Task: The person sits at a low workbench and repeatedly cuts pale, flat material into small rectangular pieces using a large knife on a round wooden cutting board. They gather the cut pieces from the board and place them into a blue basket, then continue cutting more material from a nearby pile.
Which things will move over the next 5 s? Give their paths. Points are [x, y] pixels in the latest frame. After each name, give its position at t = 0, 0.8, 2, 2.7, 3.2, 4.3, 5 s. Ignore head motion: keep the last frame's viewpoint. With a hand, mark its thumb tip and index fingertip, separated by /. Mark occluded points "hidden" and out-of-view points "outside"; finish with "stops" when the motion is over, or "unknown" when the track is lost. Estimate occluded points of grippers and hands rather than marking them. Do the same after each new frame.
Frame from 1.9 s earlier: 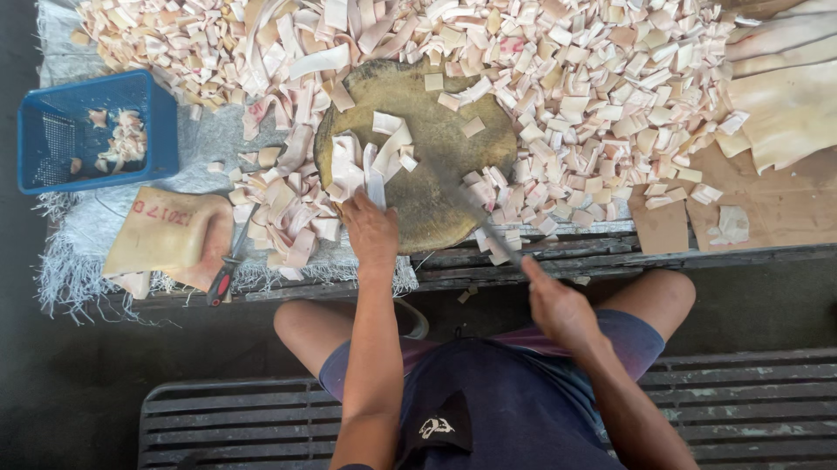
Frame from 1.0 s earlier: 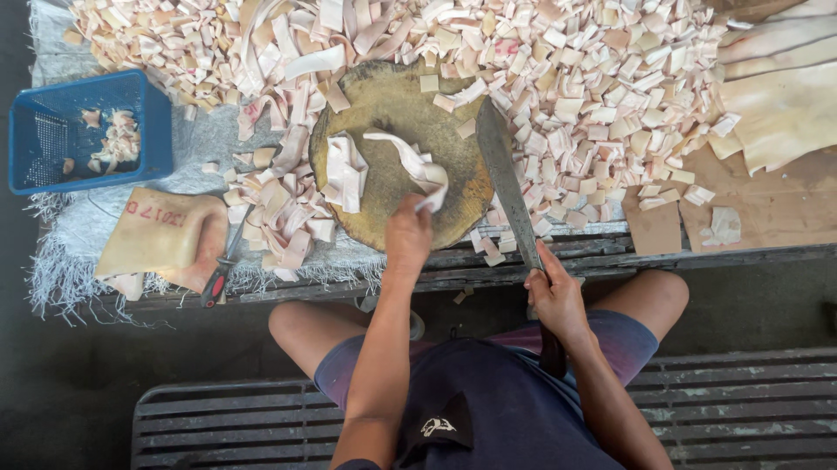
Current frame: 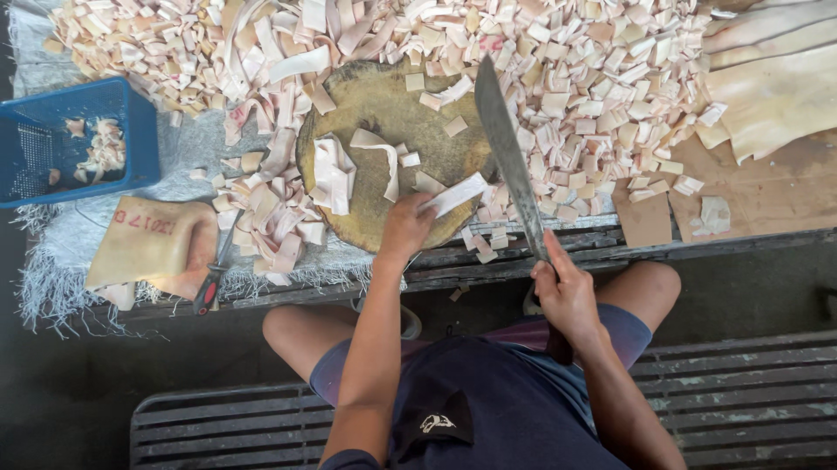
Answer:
large machete knife: [518, 185] [509, 207] [483, 213] [489, 198] [510, 206] [484, 204] [488, 208]
pale rind strip: hidden [370, 227] [370, 227] [383, 208] [439, 200] [444, 197] [450, 206]
left hand: [436, 208]/[429, 195] [425, 191]/[437, 165] [436, 215]/[444, 202] [381, 215]/[376, 203] [437, 190]/[439, 191] [444, 227]/[426, 203] [438, 211]/[436, 200]
right hand: [542, 265]/[549, 227] [529, 270]/[533, 237] [514, 275]/[513, 239] [520, 287]/[525, 251] [536, 271]/[540, 236] [519, 280]/[519, 244] [530, 280]/[527, 244]

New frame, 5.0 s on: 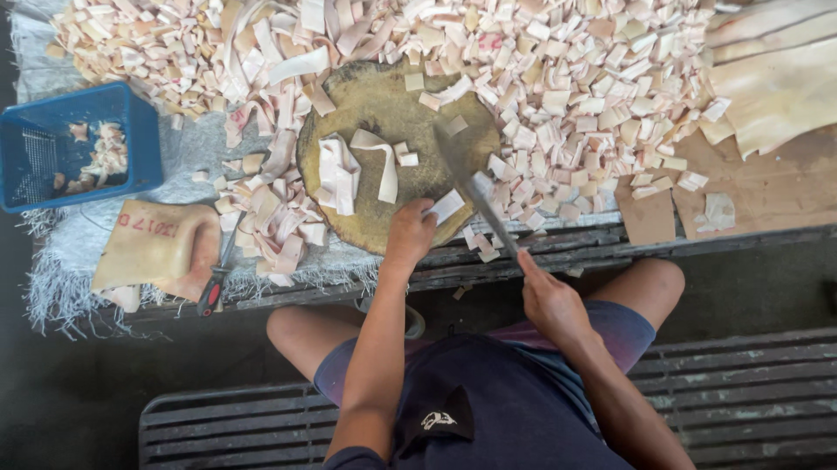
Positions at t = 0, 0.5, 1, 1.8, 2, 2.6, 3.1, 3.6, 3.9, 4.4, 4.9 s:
large machete knife: [481, 209] [471, 205] [479, 191] [471, 213] [467, 223] [528, 209] [540, 149] [509, 162] [464, 207] [455, 203] [452, 211]
long curved pale rind strip: [386, 151] [386, 151] [386, 151] [386, 151] [378, 153] [436, 163] [439, 199] [431, 204] [424, 210] stops
left hand: [432, 213]/[430, 202] [430, 230]/[427, 209] [433, 222]/[428, 205] [392, 194]/[366, 168] [386, 186]/[375, 171] [426, 215]/[438, 194] [395, 235]/[414, 215] [404, 236]/[406, 217] [404, 236]/[404, 211] [413, 235]/[412, 207] [418, 232]/[416, 202]
right hand: [525, 280]/[521, 244] [515, 274]/[509, 240] [516, 279]/[514, 247] [512, 286]/[517, 248] [516, 305]/[517, 265] [545, 265]/[552, 232] [551, 259]/[571, 228] [538, 265]/[547, 234] [508, 275]/[501, 240] [504, 273]/[497, 238] [497, 277]/[490, 244]

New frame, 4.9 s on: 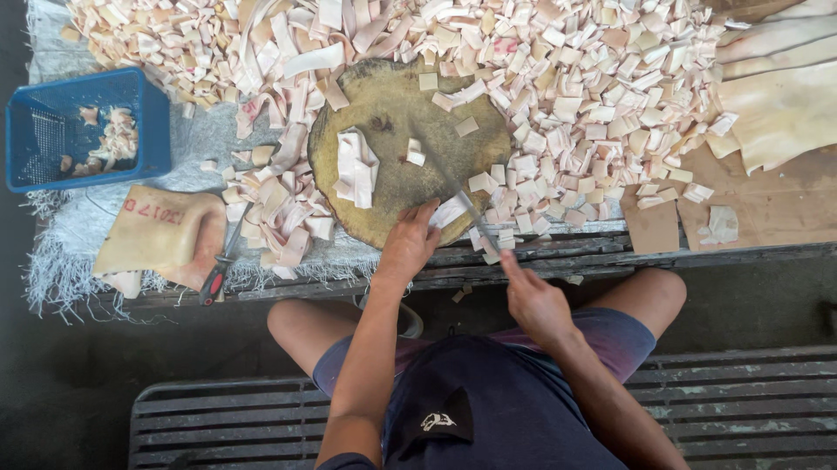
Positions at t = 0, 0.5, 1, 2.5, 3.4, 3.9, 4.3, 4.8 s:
large machete knife: [471, 211] [491, 185] [495, 182] [512, 195] [486, 189] [469, 229] [568, 190] [520, 216]
wide pale rind strip: hidden hidden hidden [353, 161] [353, 161] [358, 156] [369, 165] [371, 153]
folded pale rind strip: hidden hidden hidden [373, 161] [373, 161] [373, 161] [387, 163] [385, 148]
left hand: [435, 231]/[435, 201] [442, 228]/[435, 193] [407, 215]/[389, 183] [447, 218]/[446, 187] [429, 215]/[418, 187] [370, 181]/[340, 158] [368, 177]/[349, 167] [371, 177]/[347, 165]
right hand: [511, 280]/[507, 247] [521, 282]/[524, 248] [517, 287]/[526, 258] [534, 265]/[540, 232] [521, 285]/[522, 253] [521, 305]/[519, 273] [573, 251]/[584, 221] [538, 271]/[542, 240]

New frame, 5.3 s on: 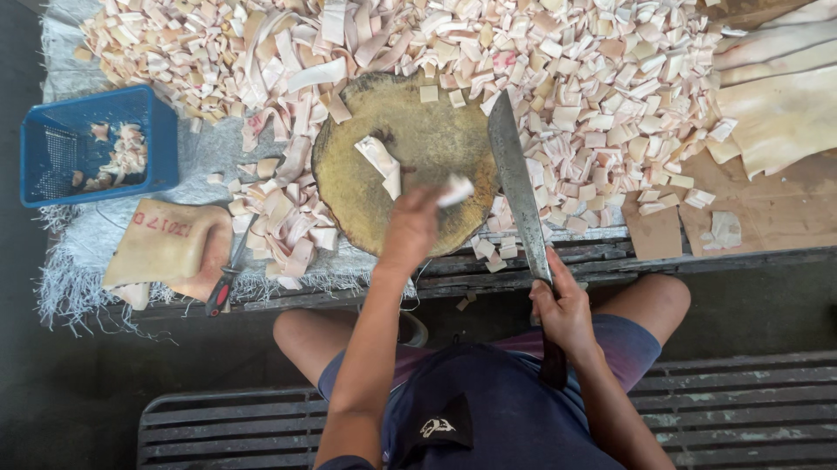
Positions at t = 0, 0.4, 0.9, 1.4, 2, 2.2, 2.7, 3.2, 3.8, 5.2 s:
large machete knife: [526, 219] [532, 166] [501, 196] [487, 207] [488, 208] [522, 169] [507, 180] [482, 218] [582, 187] [550, 213]
wide pale rind strip: [452, 192] [465, 213] [460, 219] [459, 218] [458, 218] [457, 217] [452, 224] [458, 220] hidden hidden
folded pale rind strip: [381, 162] [381, 162] [381, 162] [381, 162] [381, 162] [381, 162] [381, 162] [381, 162] [381, 162] [488, 190]
left hand: [432, 212]/[444, 189] [451, 236]/[452, 209] [452, 236]/[449, 210] [444, 242]/[441, 215] [443, 237]/[448, 223] [443, 235]/[442, 228] [443, 236]/[439, 229] [408, 217]/[402, 216] [472, 172]/[454, 150] [478, 214]/[474, 200]
right hand: [537, 285]/[546, 247] [557, 272]/[569, 239] [533, 286]/[539, 250] [522, 286]/[521, 250] [529, 284]/[527, 250] [550, 283]/[559, 250] [544, 287]/[551, 252] [526, 291]/[529, 255] [585, 255]/[598, 226] [565, 279]/[573, 249]

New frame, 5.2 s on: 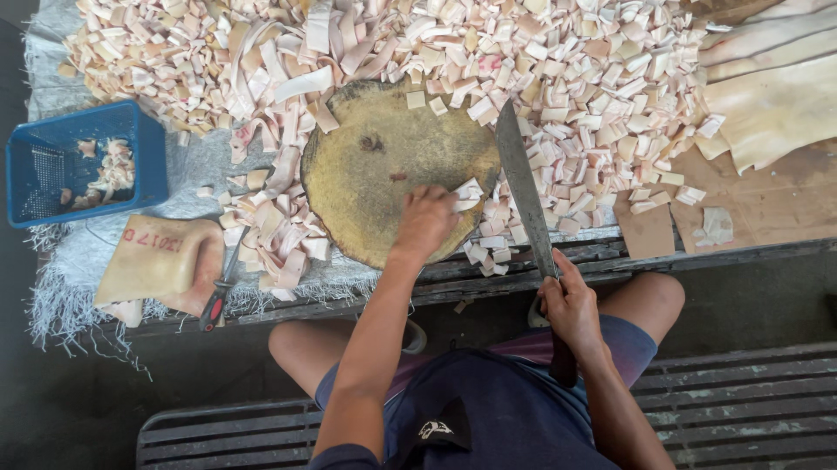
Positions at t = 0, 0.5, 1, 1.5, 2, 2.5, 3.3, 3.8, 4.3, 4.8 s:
large machete knife: [531, 215] [566, 210] [479, 190] [477, 182] [481, 170] [485, 171] [441, 229] [465, 217] [439, 177] [409, 174]
folded pale rind strip: [464, 196] [473, 194] [445, 206] [440, 211] [432, 216] [423, 221] [419, 229] hidden hidden hidden
handful of pale rind strips: hidden hidden hidden hidden hidden hidden [263, 214] [263, 214] [263, 214] [278, 191]
left hand: [461, 219]/[456, 205] [494, 172]/[475, 141] [429, 235]/[423, 211] [427, 235]/[421, 213] [418, 241]/[411, 217] [417, 240]/[409, 217] [411, 250]/[398, 228] [381, 239]/[375, 229] [326, 240]/[272, 211] [282, 183]/[250, 172]
right hand: [548, 280]/[555, 250] [568, 280]/[580, 249] [521, 271]/[521, 238] [513, 272]/[512, 241] [513, 274]/[517, 244] [515, 281]/[522, 250] [492, 300]/[490, 263] [514, 277]/[518, 245] [460, 209]/[469, 178] [328, 261]/[327, 222]

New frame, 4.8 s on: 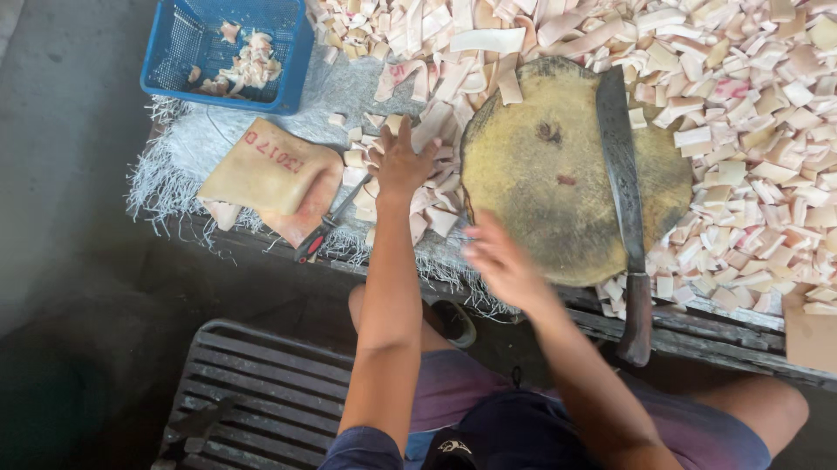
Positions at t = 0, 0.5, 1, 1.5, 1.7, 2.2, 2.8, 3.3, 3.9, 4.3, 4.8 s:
large machete knife: [629, 209] [629, 209] [629, 209] [629, 209] [629, 209] [636, 215] [692, 216] [386, 155] [509, 179] [621, 236] [667, 238]
sharpening steel with red and black handle: [332, 219] [332, 219] [332, 219] [332, 219] [332, 219] [332, 219] [332, 219] [330, 210] [369, 249] [385, 281] [483, 295]
handful of pale rind strips: [425, 150] [422, 130] [431, 111] [519, 156] [520, 162] [521, 172] stops
long white rind strip: hidden hidden hidden hidden hidden [596, 163] [563, 217] stops
left hand: [437, 145]/[404, 119] [417, 142]/[408, 132] [414, 118]/[404, 98] [511, 178]/[486, 140] [523, 152]/[485, 121] [545, 214]/[565, 179] [530, 254]/[526, 231] [321, 238]/[299, 223] [358, 295]/[344, 293] [378, 349]/[364, 346] [455, 367]/[454, 349]
right hand: [470, 252]/[479, 208] [423, 132]/[435, 118] [443, 118]/[450, 97] [538, 180]/[531, 146] [575, 198]/[572, 167] [630, 296]/[628, 276] [619, 329]/[635, 308] [428, 273]/[434, 269] [507, 328]/[518, 325] [562, 362]/[578, 360] [587, 372]/[602, 369]

